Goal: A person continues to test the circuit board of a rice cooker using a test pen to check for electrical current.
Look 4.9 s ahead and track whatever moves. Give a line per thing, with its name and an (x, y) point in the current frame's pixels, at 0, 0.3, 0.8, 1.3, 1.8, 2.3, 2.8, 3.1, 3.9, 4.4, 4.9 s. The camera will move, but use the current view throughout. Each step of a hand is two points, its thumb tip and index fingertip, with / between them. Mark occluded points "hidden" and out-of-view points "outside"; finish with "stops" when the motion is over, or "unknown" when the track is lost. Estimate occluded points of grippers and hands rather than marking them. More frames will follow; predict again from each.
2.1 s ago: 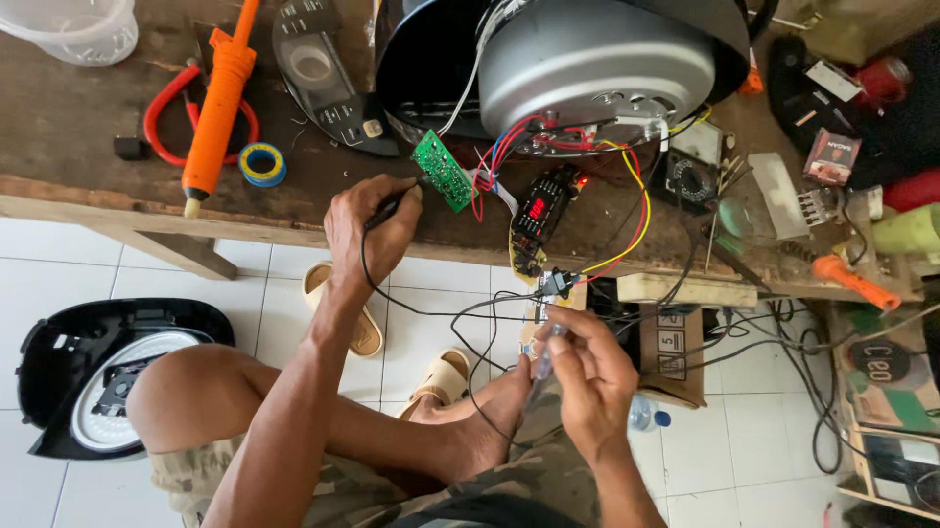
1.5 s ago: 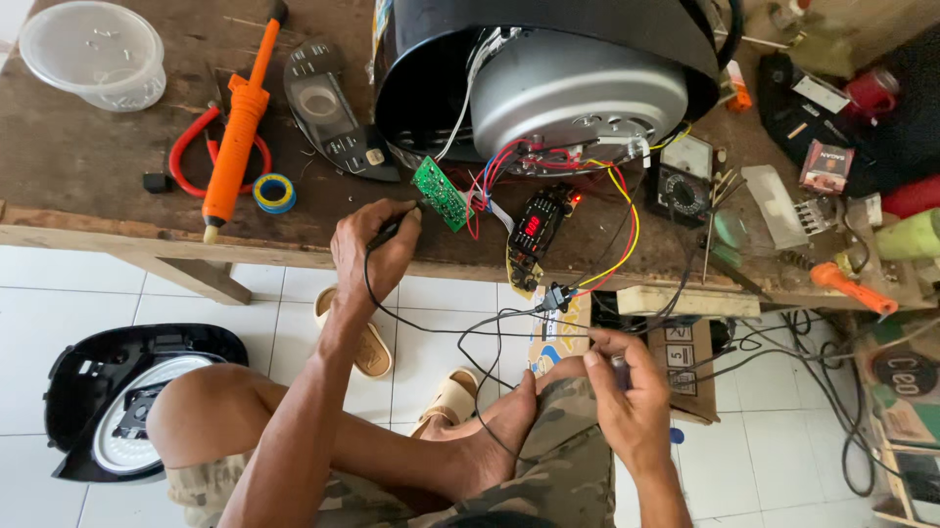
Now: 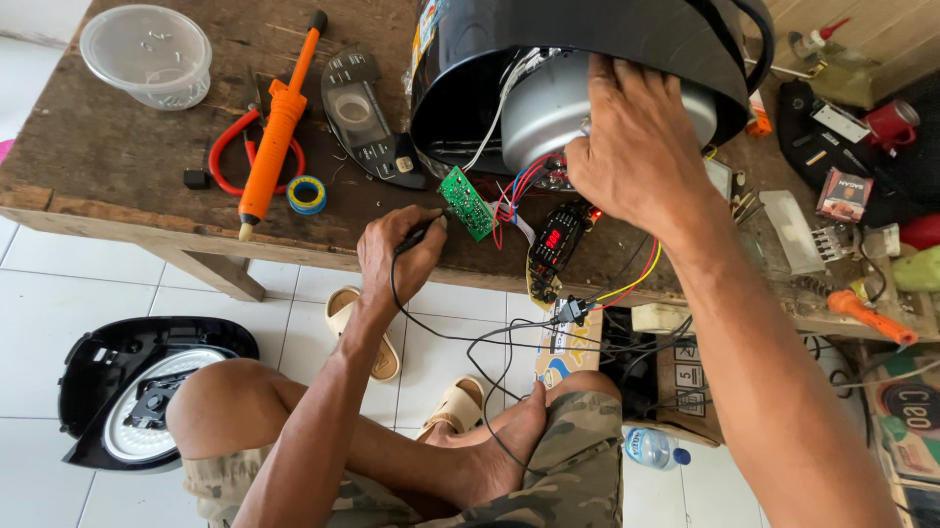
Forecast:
right hand: (589, 136)/(598, 49) (590, 129)/(601, 57) (598, 124)/(604, 82) stops

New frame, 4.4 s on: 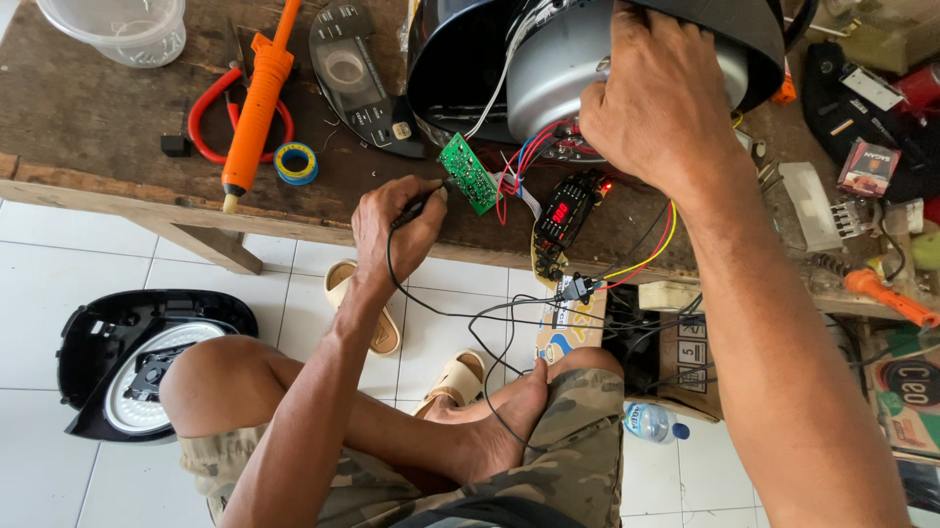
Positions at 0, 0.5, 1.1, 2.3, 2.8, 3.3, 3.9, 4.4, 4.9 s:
clear-handled test pen: hidden hidden hidden (663, 417) (747, 337) (788, 274) (674, 225) stops
left hand: (440, 196)/(443, 189) (441, 195)/(442, 190) (441, 195)/(443, 188) (617, 444)/(653, 407) (383, 454)/(385, 400) (310, 478)/(247, 437) (318, 494)/(272, 456) (329, 511)/(280, 475) outside
right hand: (616, 85)/(626, 37) (615, 84)/(626, 36) (586, 100)/(604, 2) (664, 429)/(650, 424) (731, 346)/(728, 360) (756, 242)/(759, 256) (625, 332)/(624, 335) (530, 436)/(532, 431) (702, 382)/(700, 381)

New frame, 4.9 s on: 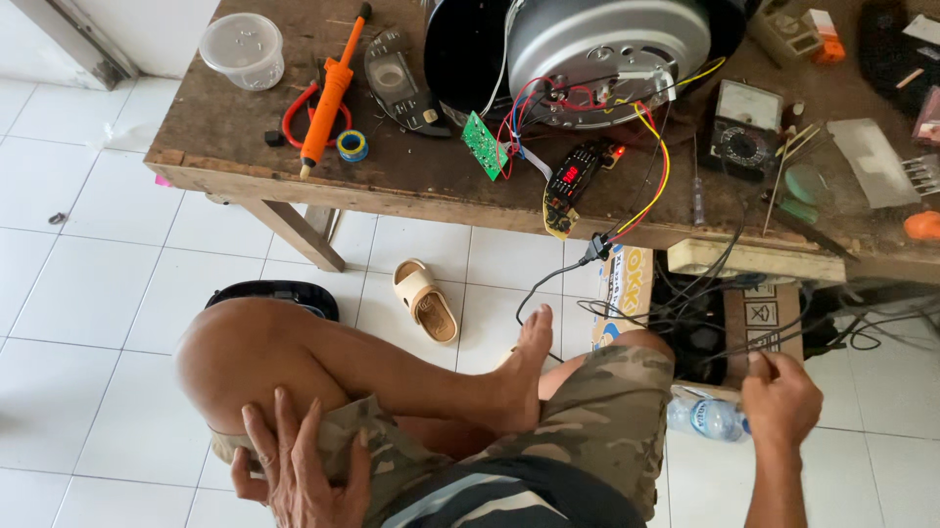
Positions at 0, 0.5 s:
left hand: (355, 435)/(314, 405) (362, 419)/(323, 371)
right hand: (754, 358)/(754, 359) (658, 401)/(668, 385)

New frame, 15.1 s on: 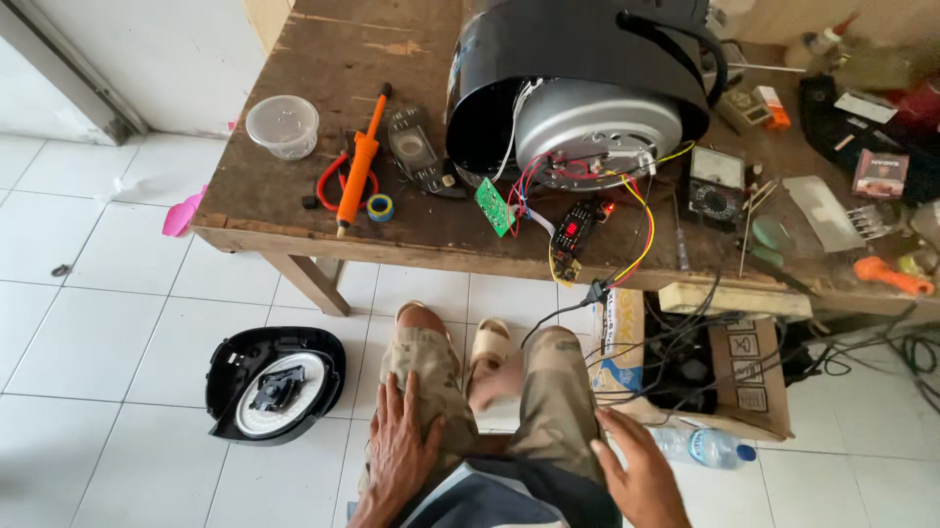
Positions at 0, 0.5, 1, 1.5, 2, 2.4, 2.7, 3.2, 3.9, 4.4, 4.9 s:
left hand: (441, 419)/(411, 372) (446, 334)/(433, 295) (444, 202)/(432, 221) stops
right hand: (596, 440)/(598, 407) (556, 425)/(577, 382) (556, 421)/(575, 383) (537, 420)/(555, 377) (496, 376)/(511, 336) (536, 390)/(555, 353) (535, 391)/(554, 354) (556, 388)/(574, 353) (542, 389)/(559, 352) (547, 387)/(566, 354) (535, 387)/(553, 355)

